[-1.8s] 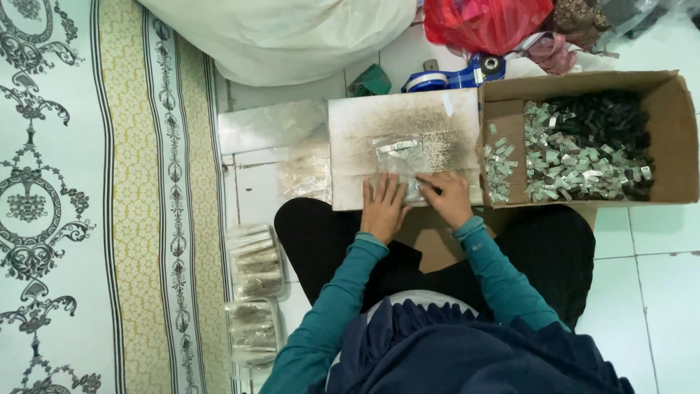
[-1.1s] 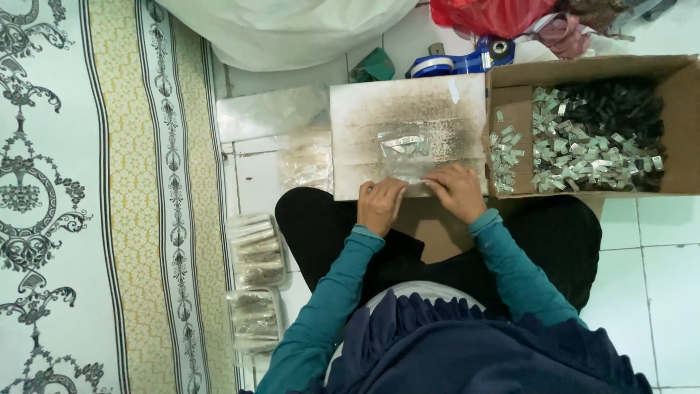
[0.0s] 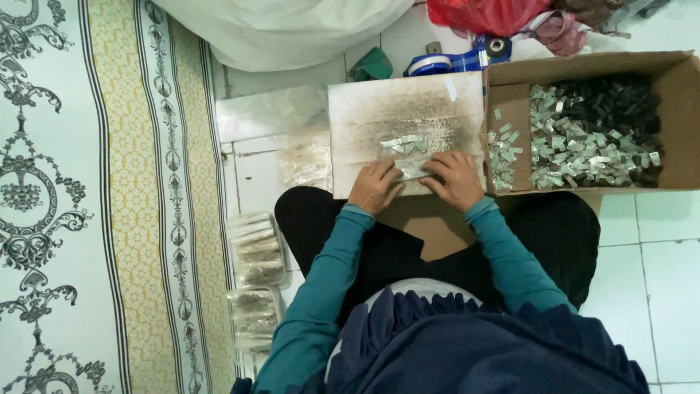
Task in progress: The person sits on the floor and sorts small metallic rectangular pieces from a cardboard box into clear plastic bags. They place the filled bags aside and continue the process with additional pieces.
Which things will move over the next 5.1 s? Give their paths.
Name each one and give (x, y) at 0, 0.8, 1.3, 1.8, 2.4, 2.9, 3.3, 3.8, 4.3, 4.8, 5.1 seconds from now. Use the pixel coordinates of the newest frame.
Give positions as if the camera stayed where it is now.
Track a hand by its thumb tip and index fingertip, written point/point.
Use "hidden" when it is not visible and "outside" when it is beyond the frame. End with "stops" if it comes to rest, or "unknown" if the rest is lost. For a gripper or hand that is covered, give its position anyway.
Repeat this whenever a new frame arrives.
clear plastic bag of metal pieces: (407, 155) (406, 153) (406, 151) (412, 147) (411, 144) (410, 143) (412, 142) (413, 143) (411, 145) (402, 149) (399, 151)
left hand: (402, 184)/(400, 172) (397, 171)/(395, 164) (390, 161)/(403, 156) stops
right hand: (422, 179)/(423, 167) (422, 167)/(424, 160) (422, 153)/(432, 152) (440, 124)/(444, 118) (468, 63)/(470, 62) (472, 60)/(470, 54) (488, 55)/(498, 33) (495, 52)/(499, 45) (501, 45)/(517, 11) (418, 155)/(403, 125) (415, 152)/(397, 120)

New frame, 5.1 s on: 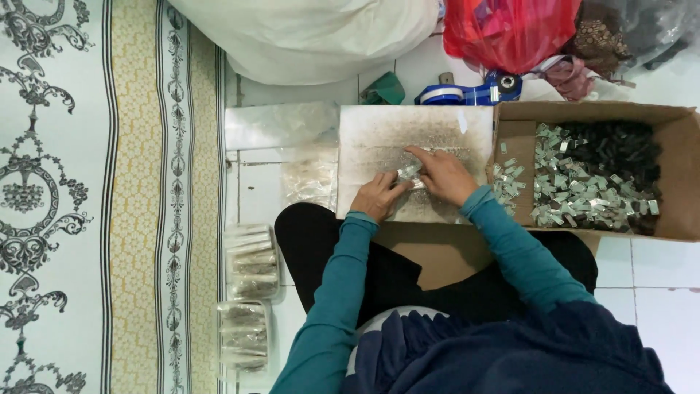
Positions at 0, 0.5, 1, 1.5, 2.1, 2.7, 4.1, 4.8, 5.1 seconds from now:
clear plastic bag of metal pieces: (410, 178) (414, 176) (403, 180) (280, 241) (255, 264) stops
green and brown patterned cloth: (384, 91) (384, 91) (384, 91) (384, 91) (384, 91) (384, 91) (388, 88) (469, 189) (472, 220)
left hand: (400, 188)/(409, 186) (406, 192)/(405, 186) (398, 185)/(395, 184) (277, 243)/(269, 233) (250, 257)/(235, 245) (390, 200)/(397, 188) (383, 100)/(381, 102) (480, 217)/(484, 206) (412, 198)/(421, 184)
right hand: (424, 179)/(409, 147) (419, 179)/(433, 141) (407, 186)/(404, 183) (289, 243)/(286, 238) (269, 260)/(257, 256) (402, 191)/(399, 182) (462, 187)/(456, 182) (478, 182)/(480, 166) (480, 200)/(476, 191)

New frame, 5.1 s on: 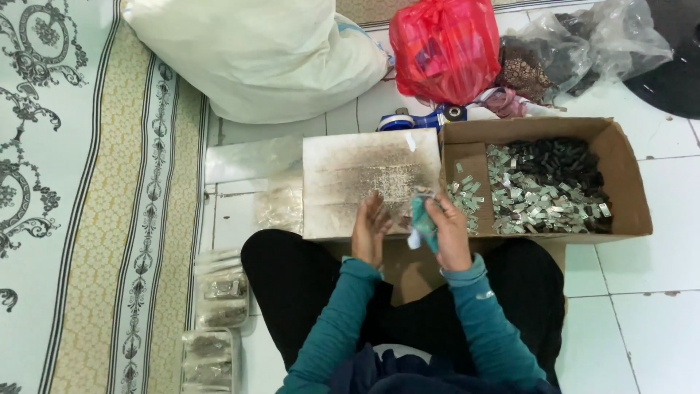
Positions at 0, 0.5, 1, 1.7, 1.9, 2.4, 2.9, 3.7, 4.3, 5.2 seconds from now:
green and brown patterned cloth: (422, 219) (405, 210) (406, 188) (420, 191) (396, 188) (354, 108) (346, 115) stops
left hand: (364, 201)/(375, 192) (400, 195)/(399, 174) (406, 190)/(403, 172) (418, 204)/(414, 182) (395, 191)/(389, 175) (354, 112)/(351, 106) (445, 138)/(455, 127) (455, 208)/(458, 206) (475, 198)/(474, 187) (467, 189)/(464, 186)
right hand: (427, 200)/(423, 193) (403, 219)/(395, 203) (410, 216)/(400, 199) (406, 196)/(404, 177) (401, 194)/(397, 177) (400, 187)/(397, 180) (485, 187)/(485, 180) (473, 217)/(470, 222) (478, 197)/(477, 192) (483, 195)/(484, 184)

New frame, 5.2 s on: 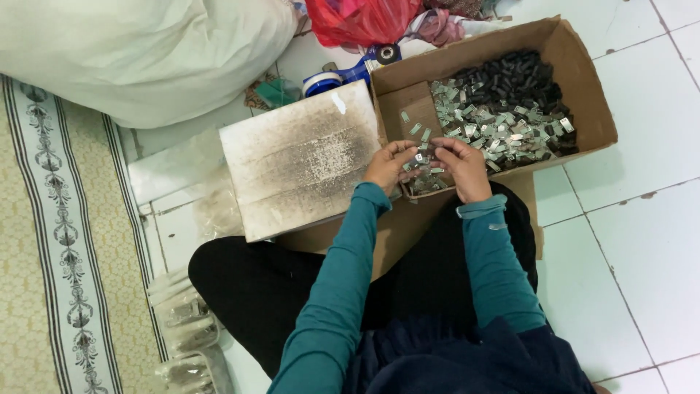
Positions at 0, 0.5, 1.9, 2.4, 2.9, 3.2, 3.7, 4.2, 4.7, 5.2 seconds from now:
handful of small metal pieces: (422, 156) (427, 152) (437, 151) (397, 146) (329, 152) stops
left hand: (418, 149)/(416, 144) (408, 159)/(411, 136) (428, 150)/(435, 135) (376, 149)/(376, 135) (303, 142)/(307, 130) (404, 144)/(409, 130) (419, 165)/(402, 154) (421, 167)/(423, 167) (415, 133)/(416, 114) (416, 133)/(418, 117)
right hand: (436, 151)/(434, 139) (439, 153)/(438, 130) (436, 152)/(437, 130) (419, 150)/(416, 131) (347, 142)/(339, 129) (446, 134)/(440, 123) (439, 175)/(435, 162) (438, 169)/(438, 171) (449, 139)/(445, 128) (451, 133)/(449, 123)

